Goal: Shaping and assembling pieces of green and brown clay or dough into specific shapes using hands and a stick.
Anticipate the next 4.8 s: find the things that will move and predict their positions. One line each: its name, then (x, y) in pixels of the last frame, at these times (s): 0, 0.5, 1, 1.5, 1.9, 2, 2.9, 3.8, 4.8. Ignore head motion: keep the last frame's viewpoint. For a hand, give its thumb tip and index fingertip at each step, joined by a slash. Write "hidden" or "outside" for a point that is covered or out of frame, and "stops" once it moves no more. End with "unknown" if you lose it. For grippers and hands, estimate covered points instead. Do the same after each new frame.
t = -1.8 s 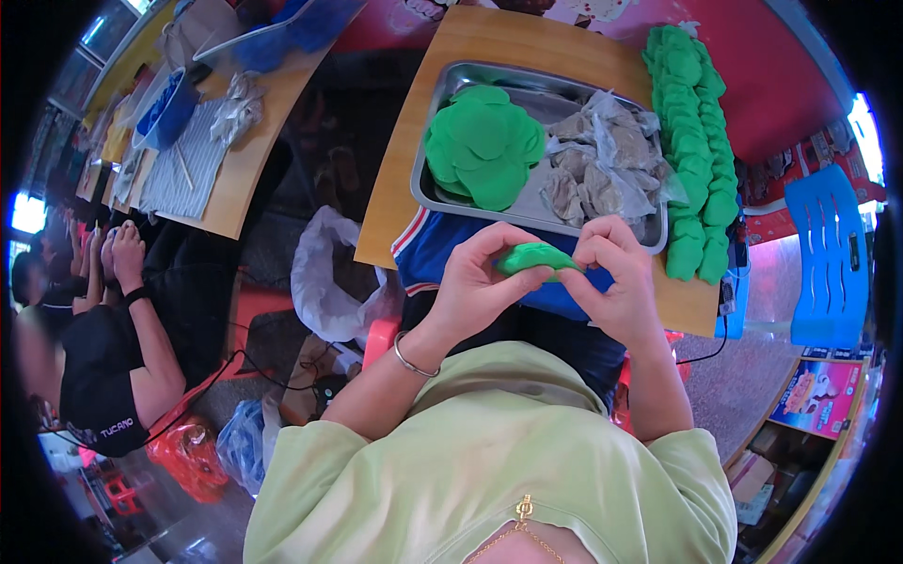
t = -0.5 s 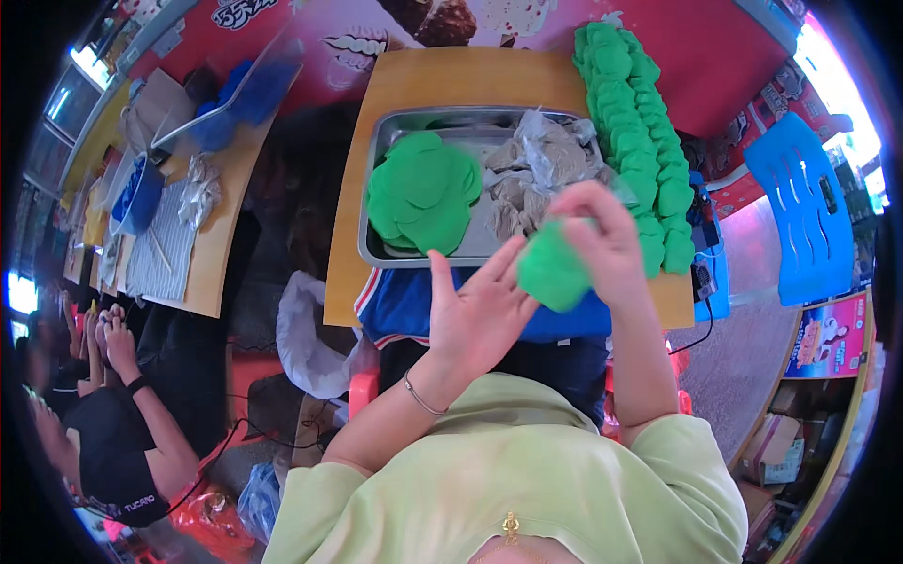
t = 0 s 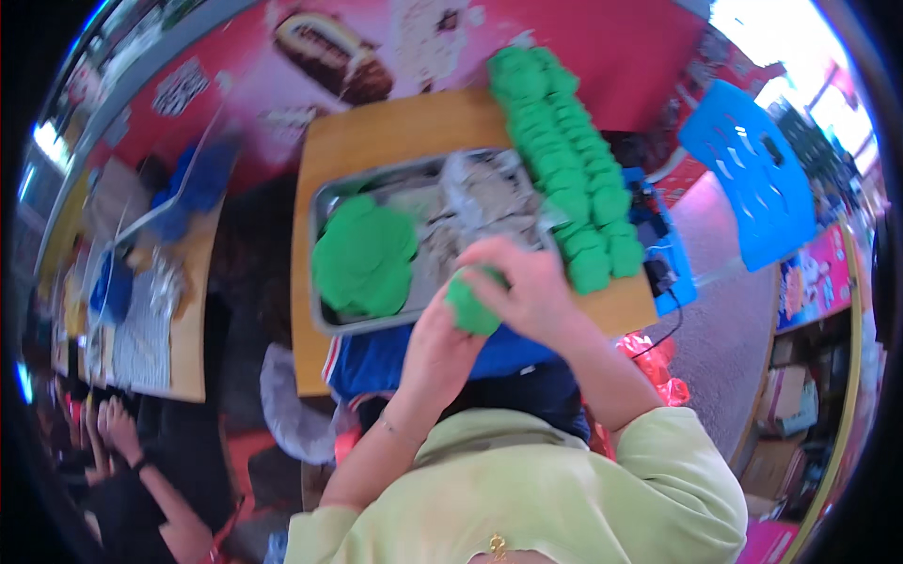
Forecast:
green fabric piece: (476, 300) (458, 306) (512, 316) (491, 311) (455, 324) (456, 325) (470, 323) (543, 300) (579, 214)
left hand: (424, 290)/(467, 271) (398, 296)/(466, 277) (385, 299)/(459, 277) (483, 314)/(492, 290) (465, 329)/(461, 311) (466, 329)/(461, 310) (482, 335)/(483, 306) (541, 301)/(545, 289) (438, 349)/(445, 339)
right hand: (474, 279)/(473, 258) (461, 296)/(469, 272) (518, 280)/(500, 283) (483, 292)/(480, 277) (478, 331)/(480, 312) (480, 331)/(481, 312) (496, 325)/(497, 310) (561, 294)/(563, 282) (594, 201)/(596, 198)

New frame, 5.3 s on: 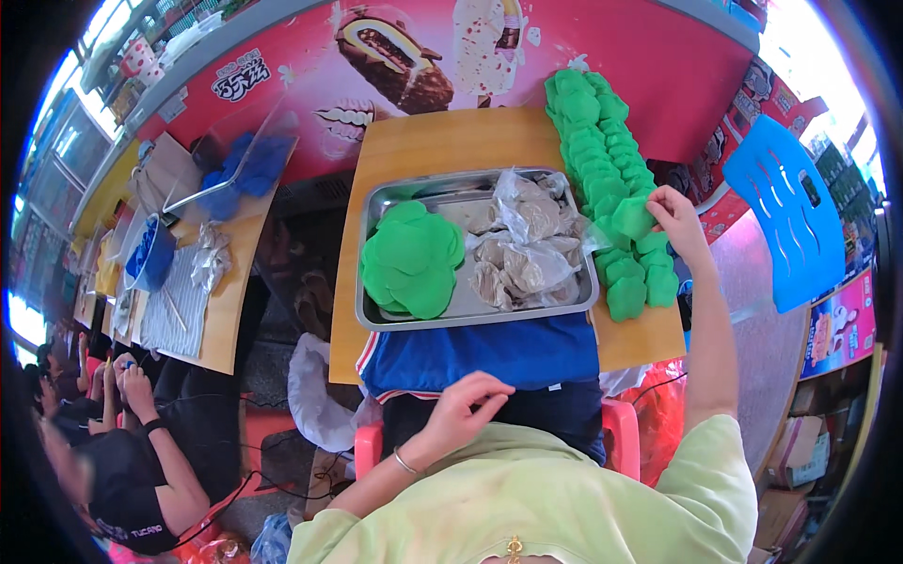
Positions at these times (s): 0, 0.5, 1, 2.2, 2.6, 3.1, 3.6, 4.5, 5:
green fabric piece: (634, 217) (606, 115) (596, 118) hidden hidden hidden hidden hidden hidden
green fabric piece: hidden hidden hidden hidden (405, 249) (412, 235) (486, 308) (495, 320) (502, 319)
left hand: (508, 397)/(514, 389) (496, 390)/(503, 384) (494, 386)/(500, 383) unknown
right hand: (651, 202)/(652, 202) (622, 101)/(621, 103) (603, 103)/(606, 97) (743, 76)/(737, 57) (409, 261)/(400, 226) (418, 226)/(415, 212) (489, 304)/(493, 281) (514, 308)/(512, 287) (510, 314)/(518, 297)

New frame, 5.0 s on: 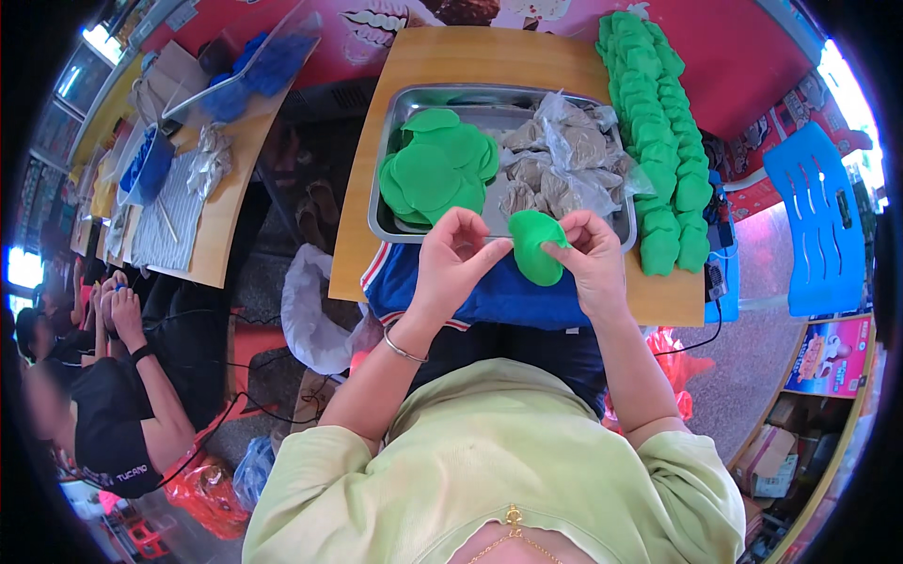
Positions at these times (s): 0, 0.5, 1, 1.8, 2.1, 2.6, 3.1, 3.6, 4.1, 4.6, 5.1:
green fabric piece: (538, 247) (518, 244) (522, 252) (515, 263) (511, 251) (485, 215) (483, 207) (474, 211) (483, 199) (479, 210) (464, 200)
left hand: (511, 240)/(494, 237) (526, 261)/(510, 258) (514, 255)/(508, 246) (521, 257)/(501, 253) (511, 248)/(496, 245) (477, 236)/(466, 232) (470, 227)/(459, 215) (477, 226)/(468, 215) (485, 219)/(485, 216) (484, 237)/(474, 232) (469, 212)/(457, 211)
right hand: (548, 243)/(559, 225) (534, 249)/(540, 244) (533, 262)/(539, 255) (530, 262)/(533, 249) (524, 251)/(525, 237) (493, 238)/(497, 222) (487, 233)/(491, 215) (494, 220)/(497, 201) (501, 200)/(497, 185) (496, 207)/(494, 190) (484, 214)/(485, 193)

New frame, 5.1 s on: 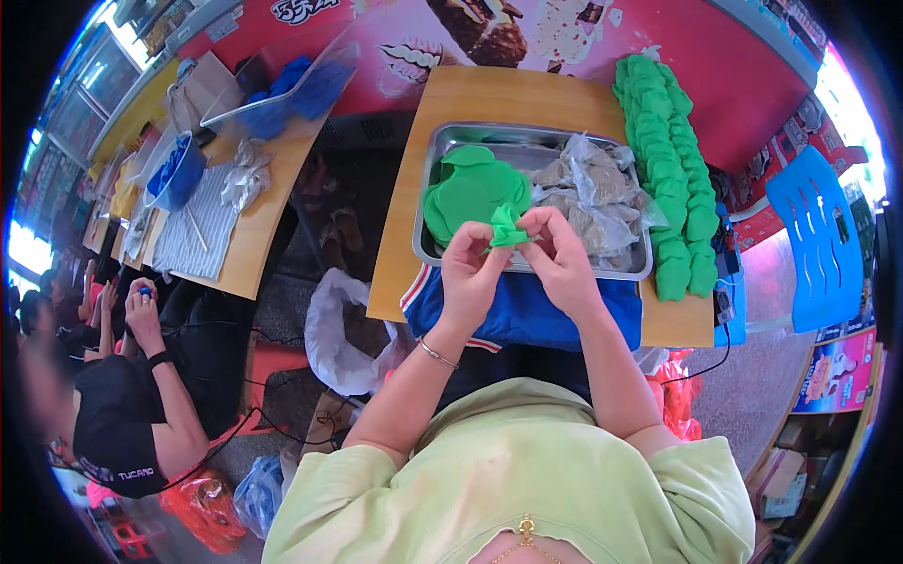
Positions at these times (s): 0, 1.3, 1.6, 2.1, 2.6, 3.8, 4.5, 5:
green fabric piece: (506, 228) (510, 230) (519, 245) (516, 243) (524, 247) (516, 243) (523, 249) (539, 257)
left hand: (511, 240)/(500, 238) (511, 242)/(503, 238) (511, 245)/(511, 234) (509, 242)/(515, 235) (517, 243)/(521, 238) (509, 245)/(500, 213) (522, 251)/(501, 215) (522, 253)/(512, 222)
right hand: (523, 242)/(525, 224) (530, 235)/(528, 216) (534, 253)/(524, 223) (534, 238)/(534, 197) (540, 246)/(541, 227) (529, 249)/(530, 240) (537, 253)/(540, 244) (556, 249)/(558, 250)

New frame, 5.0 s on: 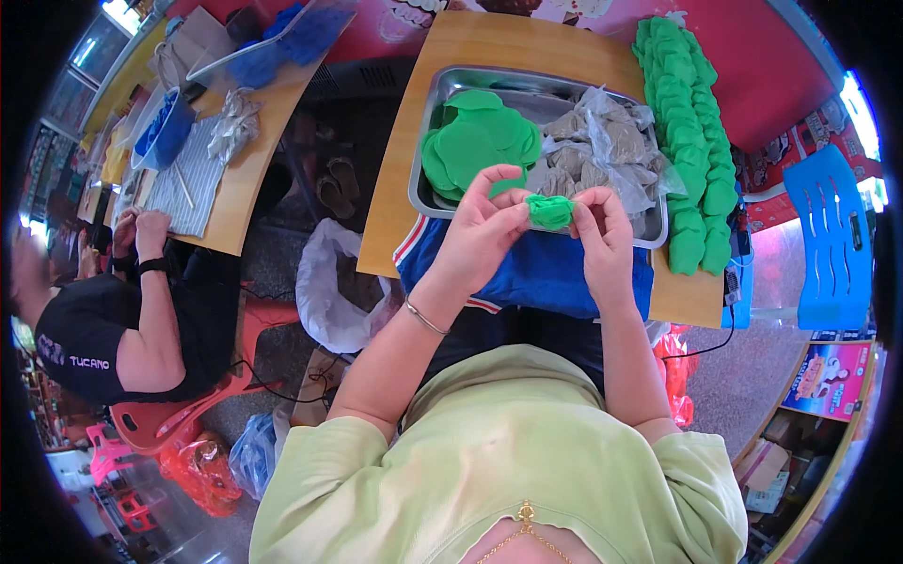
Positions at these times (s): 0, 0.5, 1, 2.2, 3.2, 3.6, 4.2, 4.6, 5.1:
green fabric piece: (549, 213) (541, 222) (541, 237) (520, 214) (529, 240) (522, 223) (525, 216) (546, 220) (548, 217)
left hand: (531, 208)/(521, 172) (535, 216)/(536, 211) (532, 207)/(545, 221) (516, 187)/(513, 186) (534, 202)/(535, 201) (508, 179)/(513, 185) (504, 181)/(505, 182) (534, 193)/(550, 202) (532, 190)/(541, 181)
right hand: (568, 206)/(570, 207) (571, 220)/(573, 217) (572, 230)/(569, 220) (607, 211)/(594, 227) (548, 241)/(559, 229) (540, 247)/(557, 224) (535, 241)/(543, 216) (531, 247)/(530, 235) (578, 218)/(562, 243)

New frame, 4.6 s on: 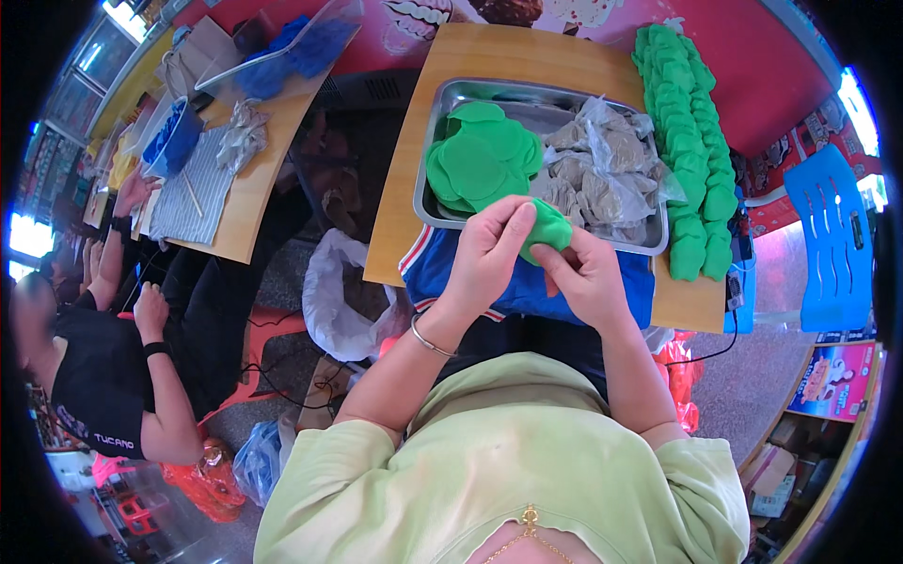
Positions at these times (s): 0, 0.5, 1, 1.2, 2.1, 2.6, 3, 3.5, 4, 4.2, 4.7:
green fabric piece: (546, 230) (548, 227) (559, 263) (550, 249) (520, 229) (440, 138) hidden (614, 16) hidden (557, 87) (481, 147)
thin wooden stick: hidden hidden hidden hidden (662, 268) (728, 293) (761, 221) (735, 200) (692, 170) (658, 160) (568, 197)
left hand: (533, 203)/(550, 212) (531, 201)/(540, 191) (544, 264)/(550, 245) (528, 240)/(533, 234) (521, 215)/(515, 208) (448, 18)/(464, 103) unknown
right hand: (532, 256)/(531, 244) (577, 227)/(562, 252) (583, 252)/(571, 272) (608, 251)/(584, 253) (668, 297)/(677, 280) (750, 348)/(746, 341) (761, 295)/(757, 293) (695, 213)/(678, 192) (700, 203)/(687, 168) (687, 215)/(674, 185) (630, 222)/(618, 199)

